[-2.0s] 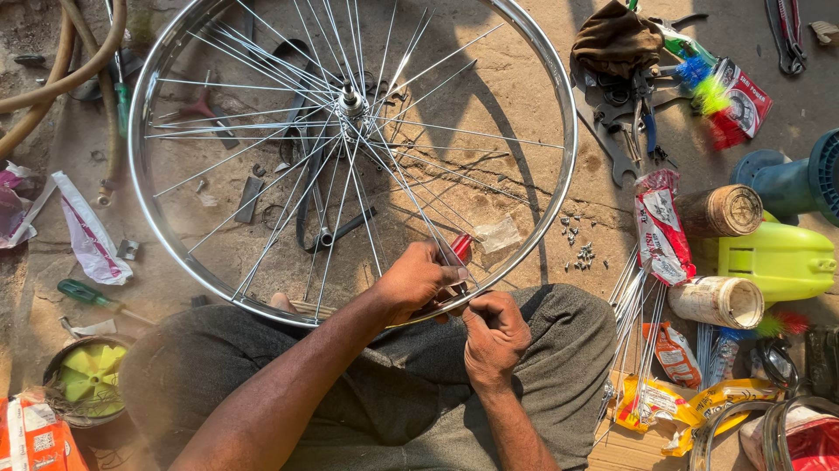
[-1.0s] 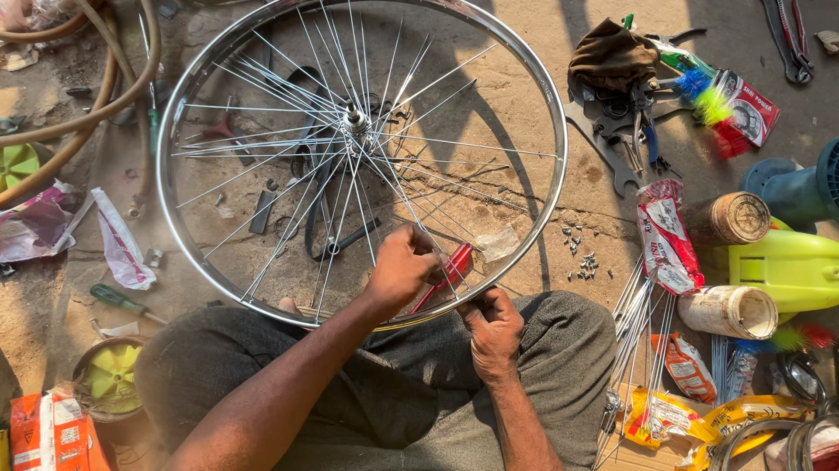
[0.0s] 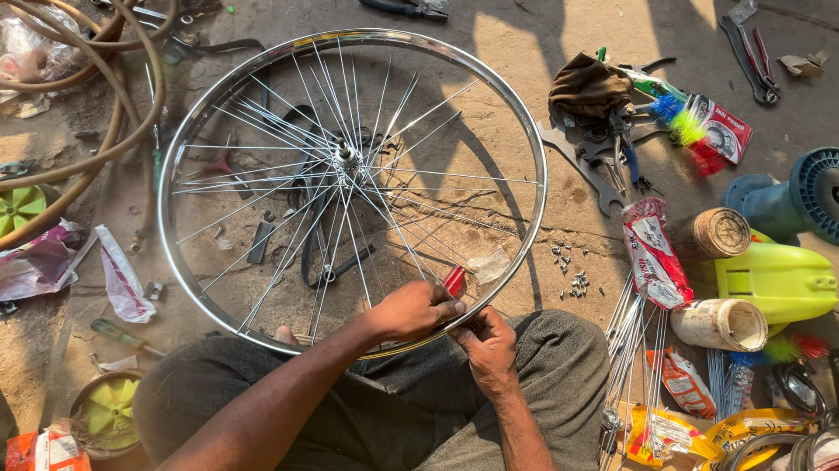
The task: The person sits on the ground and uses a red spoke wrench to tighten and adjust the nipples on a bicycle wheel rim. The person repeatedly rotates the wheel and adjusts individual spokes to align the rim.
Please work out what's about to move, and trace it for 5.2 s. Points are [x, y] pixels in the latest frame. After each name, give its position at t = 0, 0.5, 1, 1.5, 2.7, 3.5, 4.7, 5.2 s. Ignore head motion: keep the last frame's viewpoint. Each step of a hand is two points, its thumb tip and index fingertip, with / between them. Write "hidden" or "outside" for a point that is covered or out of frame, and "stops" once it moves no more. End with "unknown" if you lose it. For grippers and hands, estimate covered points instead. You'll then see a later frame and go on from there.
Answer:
chrome spoked bicycle wheel: [351, 183] [347, 176] [349, 166] [351, 166] [351, 172] [344, 172] [330, 163] [326, 163]
left hand: [453, 307]/[440, 318] [452, 307]/[441, 312] [454, 296]/[440, 310] [460, 293]/[441, 309] [459, 293]/[445, 314] [435, 271]/[432, 254] [403, 260]/[397, 267] [409, 295]/[405, 304]
right hand: [453, 326]/[460, 321] [452, 323]/[456, 317] [449, 317]/[458, 313] [448, 319]/[464, 309] [445, 319]/[463, 309] [481, 257]/[482, 258] [435, 270]/[435, 298] [436, 292]/[456, 313]

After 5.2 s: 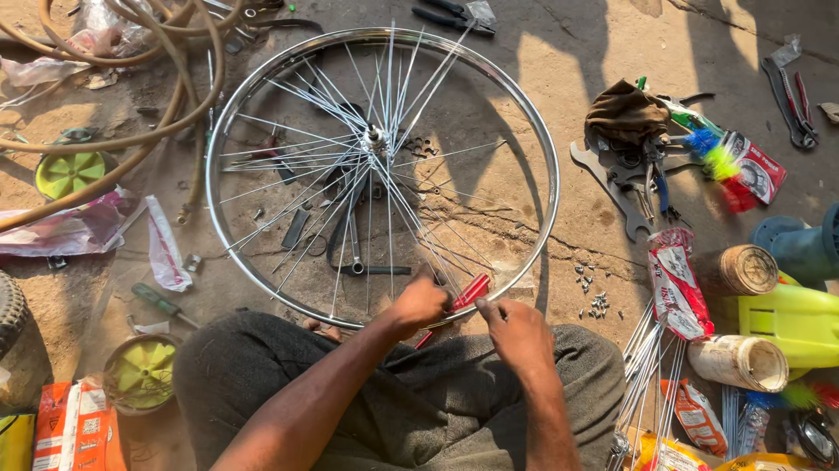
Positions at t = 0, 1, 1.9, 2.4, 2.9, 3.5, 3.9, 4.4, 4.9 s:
chrome spoked bicycle wheel: [380, 170] [390, 183] [391, 163] [391, 163] [384, 167] [392, 167] [388, 162] [394, 179] [398, 207]
red Y-shaped spoke wrench: [270, 148] hidden hidden [486, 268] [496, 226] stops
left hand: [447, 304]/[442, 313] [277, 146]/[263, 141] [458, 253]/[447, 261] [467, 302]/[468, 291] [458, 295]/[466, 294] [468, 289]/[468, 297] [461, 292]/[457, 295] [395, 217]/[390, 218] [312, 40]/[317, 23]
right hand: [478, 302]/[495, 325] [426, 298]/[432, 294] [488, 265]/[499, 261] [496, 276]/[486, 288] [527, 277]/[526, 282] [517, 277]/[519, 289] [441, 205]/[441, 209] [399, 159]/[411, 164] [370, 64]/[383, 70]

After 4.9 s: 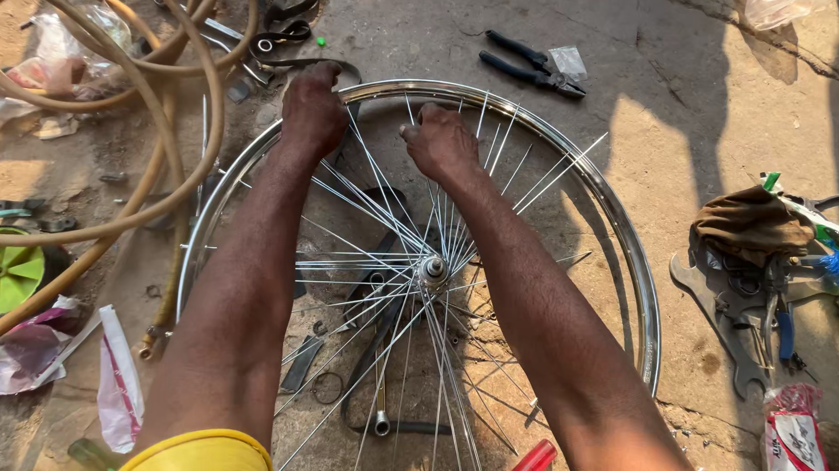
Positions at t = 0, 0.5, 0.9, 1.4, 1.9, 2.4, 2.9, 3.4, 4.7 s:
chrome spoked bicycle wheel: [422, 288] [425, 292] [419, 299] [415, 305] [424, 297] [426, 299] [430, 300] [427, 279] [466, 284]
left hand: [331, 94]/[340, 70] [387, 78]/[401, 57] [393, 75]/[403, 68] [391, 78]/[410, 59] [339, 77]/[336, 75] [338, 88]/[334, 87] [335, 90]/[332, 90] [331, 91]/[318, 69] outside
right hand: [407, 130]/[423, 136] [423, 124]/[427, 125] [427, 128]/[429, 127] [433, 128]/[434, 131] [408, 126]/[413, 140] [355, 163]/[374, 171] [367, 157]/[382, 171] [486, 233]/[494, 246] outside

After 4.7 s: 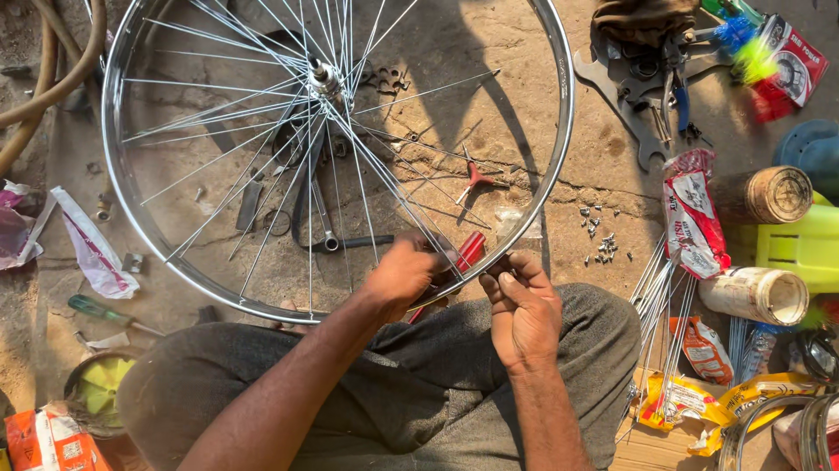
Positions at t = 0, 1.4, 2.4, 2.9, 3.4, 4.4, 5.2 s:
chrome spoked bicycle wheel: [336, 105] [329, 98] [324, 98] [328, 101] [324, 102] [328, 123] [338, 104]
left hand: [458, 250]/[452, 257] [450, 241]/[445, 243] [448, 245]/[441, 250] [446, 246]/[439, 251] [433, 254]/[411, 249] [441, 275]/[439, 283] [459, 258]/[442, 277]
right hand: [506, 275]/[512, 258] [467, 287]/[470, 278] [456, 284]/[469, 276] [457, 283]/[461, 273] [452, 286]/[458, 275] stops

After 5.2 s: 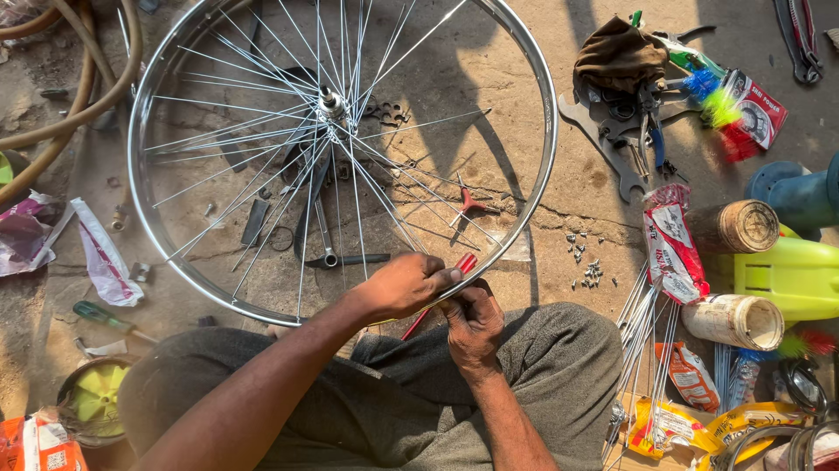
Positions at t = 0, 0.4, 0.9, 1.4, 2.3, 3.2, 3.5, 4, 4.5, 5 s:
left hand: [451, 272]/[436, 292] [456, 286]/[452, 288] [451, 267]/[432, 280] [446, 253]/[431, 275] [451, 273]/[434, 290] [432, 262]/[414, 274] [438, 271]/[425, 280] [444, 276]/[436, 287] [449, 266]/[431, 277] [436, 245]/[426, 261]

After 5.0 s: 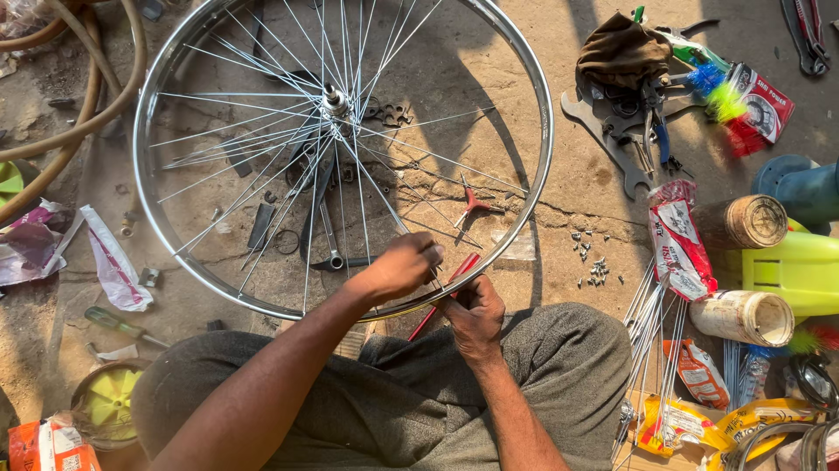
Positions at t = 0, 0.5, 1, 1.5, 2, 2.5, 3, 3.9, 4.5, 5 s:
chrome spoked bicycle wheel: [343, 133] [343, 138] [336, 136] [323, 135] [349, 141] [344, 142] [330, 148] [326, 147] stops
left hand: [439, 251]/[430, 267] [442, 281]/[437, 292] [383, 277]/[378, 292] [363, 211]/[350, 216] [327, 165]/[351, 186] [360, 199]/[364, 199] [369, 202]/[362, 207] [377, 242]/[378, 241] [390, 243]/[380, 249] [384, 247]/[374, 246]
right hand: [439, 296]/[452, 291] [435, 300]/[449, 293] [432, 280]/[439, 279] [390, 274]/[396, 264] [376, 124]/[367, 130] [387, 103]/[385, 118] [359, 281]/[359, 237] [389, 230]/[393, 225] [344, 99]/[351, 103] [334, 130]/[346, 124]

